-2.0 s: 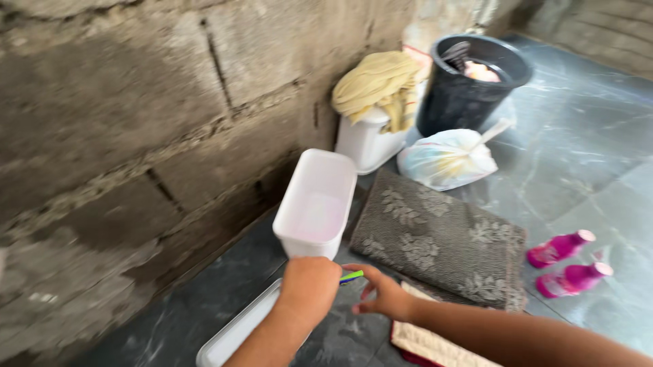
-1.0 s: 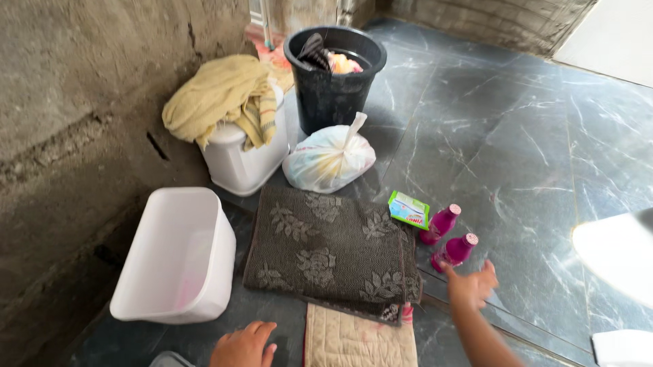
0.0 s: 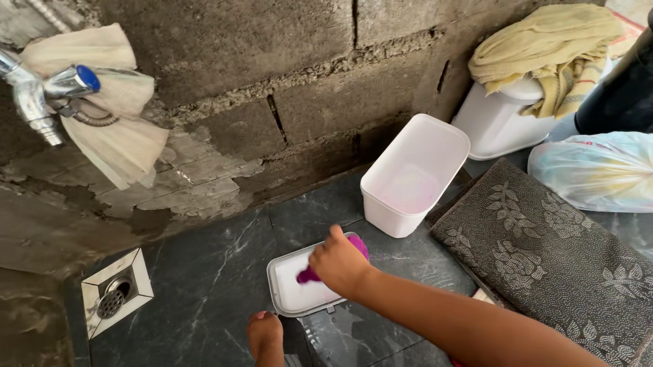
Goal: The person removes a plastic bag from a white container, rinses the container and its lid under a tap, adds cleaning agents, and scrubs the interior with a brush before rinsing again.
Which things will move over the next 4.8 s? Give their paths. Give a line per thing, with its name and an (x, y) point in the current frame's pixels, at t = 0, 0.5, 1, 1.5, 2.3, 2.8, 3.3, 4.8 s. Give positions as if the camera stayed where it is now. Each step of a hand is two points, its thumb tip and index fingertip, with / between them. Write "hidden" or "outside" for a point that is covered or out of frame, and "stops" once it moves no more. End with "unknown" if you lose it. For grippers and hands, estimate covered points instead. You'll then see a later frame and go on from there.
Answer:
magenta cleaner bottle: (337, 258) (384, 259) outside outside hidden hidden hidden hidden
left hand: (267, 313)/(265, 315) (282, 302)/(278, 295) (430, 304)/(440, 293) (453, 280)/(456, 262) unknown
right hand: (331, 268)/(330, 260) (393, 287)/(394, 251) (633, 354)/outside (617, 363)/outside unknown

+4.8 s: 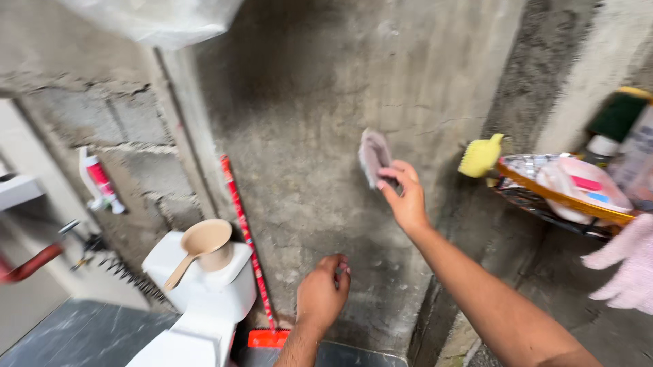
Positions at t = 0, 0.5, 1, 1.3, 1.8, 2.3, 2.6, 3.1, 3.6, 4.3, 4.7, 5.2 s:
grey-brown scrub brush: (374, 158) outside hidden hidden hidden hidden hidden hidden outside outside outside outside
left hand: (346, 271)/(344, 259) outside unknown
right hand: (382, 184)/(385, 170) outside unknown

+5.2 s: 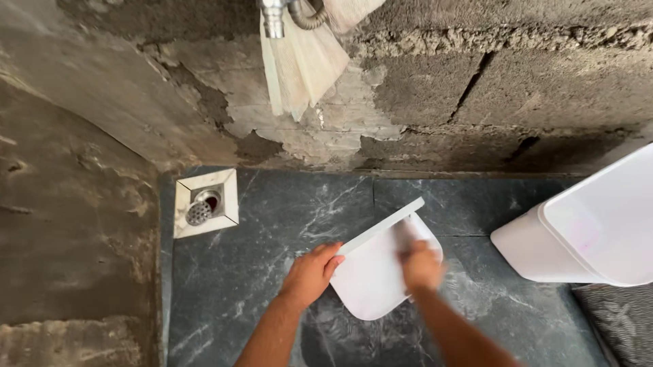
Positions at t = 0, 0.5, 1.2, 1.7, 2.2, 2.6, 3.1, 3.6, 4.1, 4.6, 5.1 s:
white bin lid with grey hinged rim: (382, 264) (371, 242) (373, 249) (378, 250) (388, 251) (390, 250) (391, 250) (387, 246) (385, 244) (385, 264) (410, 282)
grey-brown scrub brush: (405, 242) (398, 228) (408, 267) (420, 238) (376, 247) (387, 298) (435, 249) (371, 261) (378, 289) (433, 237) (439, 231)
left hand: (340, 258)/(339, 244) (357, 280)/(355, 262) (351, 279)/(351, 261) (357, 278)/(358, 258) (357, 282)/(359, 260) (357, 279)/(357, 255) (365, 279)/(365, 255) (364, 282)/(365, 258) (368, 279)/(364, 254) (378, 305)/(377, 293) (370, 303)/(342, 279)
right hand: (384, 268)/(392, 255) (383, 254)/(389, 243) (399, 270)/(409, 263) (408, 255)/(415, 247) (402, 246)/(413, 230) (403, 309)/(383, 286) (425, 282)/(417, 251) (384, 279)/(381, 256) (388, 290)/(384, 266) (429, 254)/(435, 229) (428, 249)/(443, 231)

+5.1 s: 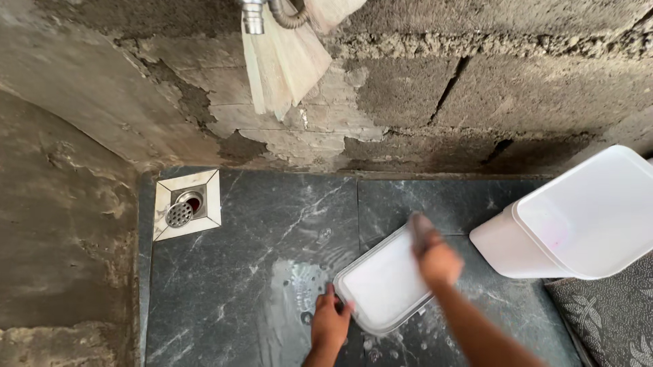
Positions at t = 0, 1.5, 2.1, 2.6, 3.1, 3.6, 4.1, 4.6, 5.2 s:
white bin lid with grey hinged rim: (390, 279) (378, 256) (391, 263) (393, 255) (383, 271) (364, 269) (362, 271) (365, 283) (362, 282)
grey-brown scrub brush: (421, 234) (367, 202) (388, 205) (423, 265) (366, 312) (401, 294) (420, 280) (362, 229) (367, 263)
left hand: (354, 306)/(325, 282) (360, 298)/(331, 281) (365, 297)/(335, 281) (368, 297)/(338, 283) (350, 281)/(337, 264) (356, 291)/(320, 268) (354, 296)/(314, 273) (356, 304)/(318, 281) (355, 302)/(319, 280)
right hand: (411, 252)/(425, 234) (369, 225)/(372, 213) (377, 215)/(385, 208) (417, 284)/(435, 262) (379, 337)/(361, 303) (406, 308)/(404, 308) (411, 310)/(425, 289) (367, 252)/(372, 227) (374, 279)/(360, 252)

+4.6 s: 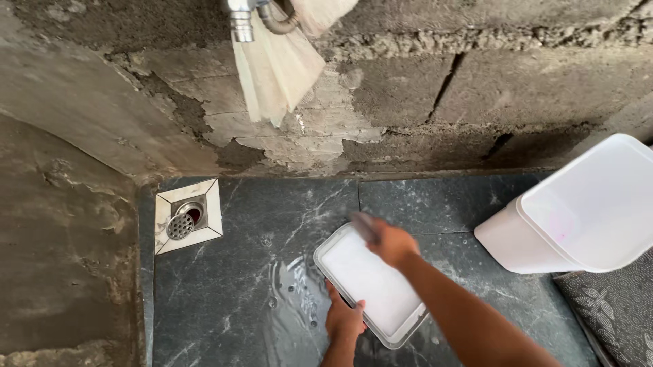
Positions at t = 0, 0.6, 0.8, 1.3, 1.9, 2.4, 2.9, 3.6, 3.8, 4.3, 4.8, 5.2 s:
white bin lid with grey hinged rim: (371, 282) (368, 281) (382, 280) (376, 290) (372, 287) (357, 286) (384, 264) (394, 274) (393, 274) (377, 273) (381, 280) (360, 288)
grey-brown scrub brush: (366, 228) (373, 262) (394, 288) (425, 240) (385, 254) (382, 274) (346, 250) (352, 241) (351, 241) (344, 256) (360, 331) (336, 331)
left hand: (363, 304)/(325, 282) (363, 302)/(325, 282) (373, 299)/(337, 276) (346, 299)/(333, 288) (381, 297)/(358, 274) (336, 286)/(329, 268) (333, 281)/(330, 266) (347, 296)/(331, 275) (343, 297)/(327, 275) (342, 302)/(326, 279) (343, 255)/(343, 250) (315, 265)/(320, 257)
right hand: (372, 251)/(376, 226) (380, 278)/(366, 252) (408, 306)/(395, 275) (430, 262)/(429, 236) (379, 281)/(379, 264) (394, 290)/(384, 266) (344, 273)/(355, 242) (342, 255)/(348, 237) (337, 256)/(348, 239) (342, 262)/(348, 251) (350, 330)/(348, 321) (336, 342)/(342, 323)

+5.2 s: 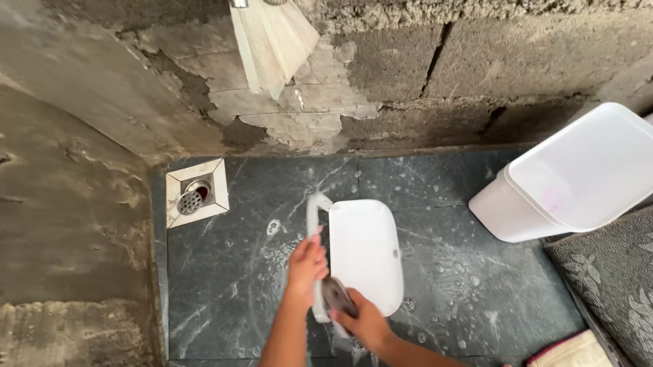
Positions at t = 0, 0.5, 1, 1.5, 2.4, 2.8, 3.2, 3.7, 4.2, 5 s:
white bin lid with grey hinged rim: (359, 259) (339, 243) (326, 249) (342, 268) (342, 272) (340, 270) (340, 273) (347, 273) (339, 272) (350, 280)
grey-brown scrub brush: (338, 300) (338, 294) (339, 288) (345, 260) (320, 240) (298, 248) (323, 207) (330, 254) (358, 307) (389, 289)
left hand: (317, 238)/(323, 232) (284, 242)/(289, 233) (267, 257)/(273, 249) (288, 261)/(293, 265) (318, 291)/(298, 273) (320, 291)/(303, 290) (322, 291)/(309, 294) (311, 298)/(305, 295) (315, 286)/(316, 258) (333, 241)/(299, 237)
right hand: (337, 308)/(343, 293) (327, 320)/(339, 300) (340, 302)/(349, 278) (344, 278)/(354, 252) (325, 246)/(322, 226) (313, 252)/(304, 230) (317, 229)/(315, 205) (334, 269)/(326, 242) (374, 313)/(347, 298) (394, 314)/(392, 275)

